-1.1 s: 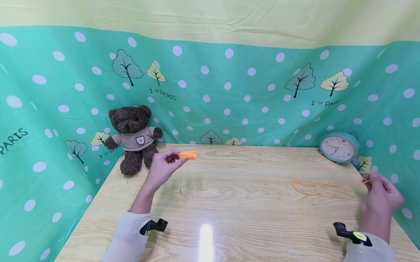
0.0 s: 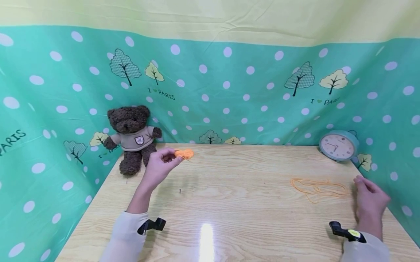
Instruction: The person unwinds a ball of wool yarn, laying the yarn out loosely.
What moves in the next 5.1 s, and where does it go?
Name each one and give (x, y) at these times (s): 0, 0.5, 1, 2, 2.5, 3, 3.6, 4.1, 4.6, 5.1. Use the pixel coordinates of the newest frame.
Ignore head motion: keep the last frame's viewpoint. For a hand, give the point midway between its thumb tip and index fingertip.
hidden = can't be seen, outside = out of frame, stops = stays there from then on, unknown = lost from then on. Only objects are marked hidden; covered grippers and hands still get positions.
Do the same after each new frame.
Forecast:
orange wool yarn: (184, 154) (186, 155) (188, 156) (189, 156) (187, 155) (186, 155) (187, 155) (188, 156) (191, 156) (192, 158)
left hand: (178, 157) (180, 158) (182, 159) (183, 160) (180, 158) (181, 159) (181, 159) (183, 161) (187, 161) (186, 159)
right hand: (359, 177) (339, 155) (280, 150) (214, 163) (204, 174) (213, 169) (233, 160) (248, 153) stops

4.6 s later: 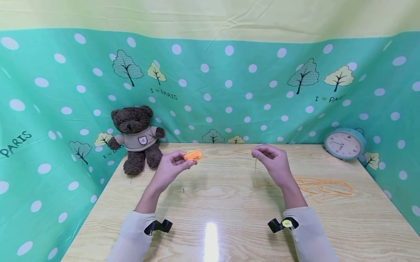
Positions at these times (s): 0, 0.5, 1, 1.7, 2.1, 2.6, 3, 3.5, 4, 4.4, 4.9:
orange wool yarn: (193, 156) (194, 158) (190, 156) (187, 155) (187, 154) (186, 153) (183, 150) (180, 150) (180, 149) (177, 148) (173, 147)
left hand: (189, 160) (188, 159) (188, 156) (185, 155) (184, 154) (181, 152) (178, 151) (176, 150) (175, 150) (173, 148) (169, 147)
right hand: (252, 152) (253, 152) (263, 151) (289, 147) (295, 146) (303, 145) (311, 149) (327, 154) (335, 157) (342, 158) (347, 160)

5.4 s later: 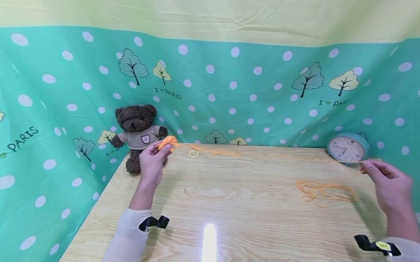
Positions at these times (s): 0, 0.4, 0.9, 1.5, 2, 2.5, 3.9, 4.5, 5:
orange wool yarn: (168, 142) (165, 141) (165, 141) (174, 144) (175, 145) (175, 145) (161, 140) (158, 139) (155, 138)
left hand: (165, 143) (161, 141) (162, 142) (170, 143) (173, 144) (172, 144) (158, 139) (154, 139) (150, 138)
right hand: (365, 163) (373, 165) (352, 178) (343, 180) (342, 180) (316, 166) (239, 179) (268, 170) (295, 166)

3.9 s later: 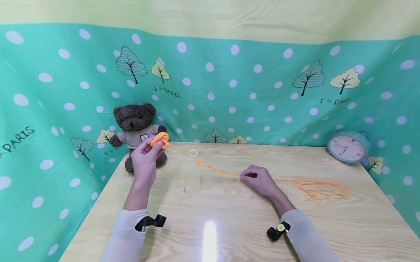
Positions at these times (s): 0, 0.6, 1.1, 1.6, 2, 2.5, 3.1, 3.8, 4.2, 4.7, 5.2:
orange wool yarn: (160, 139) (156, 139) (153, 138) (150, 137) (148, 137) (146, 137) (143, 137) (136, 137) (133, 136) (140, 137) (144, 137)
left hand: (157, 139) (153, 138) (148, 137) (146, 137) (143, 136) (142, 136) (139, 135) (131, 135) (128, 134) (136, 135) (140, 136)
right hand: (239, 178) (268, 169) (295, 165) (319, 164) (337, 163) (359, 164) (380, 169) (367, 179) (369, 180) (354, 172) (290, 160)

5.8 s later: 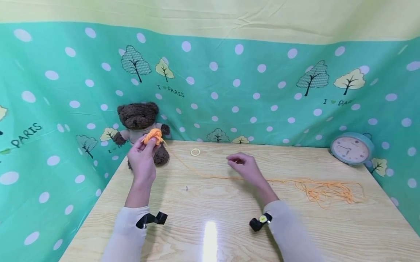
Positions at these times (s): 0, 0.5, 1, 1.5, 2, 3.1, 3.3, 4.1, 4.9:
orange wool yarn: (154, 135) (159, 137) (159, 137) (164, 137) stops
left hand: (149, 135) (153, 136) (155, 136) (160, 137) stops
right hand: (225, 161) (193, 168) (186, 171) (216, 159) (243, 153) (298, 147) (310, 146) (347, 146) (360, 151)

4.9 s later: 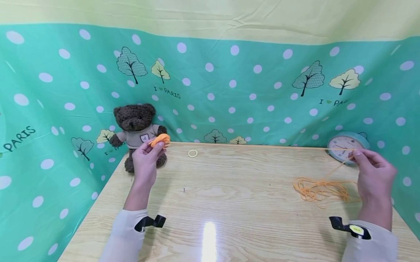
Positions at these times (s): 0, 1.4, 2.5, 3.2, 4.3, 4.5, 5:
orange wool yarn: (161, 140) (157, 139) (168, 142) (179, 144) (182, 146) stops
left hand: (158, 140) (154, 139) (166, 143) (176, 145) (180, 145) (183, 146) (183, 148)

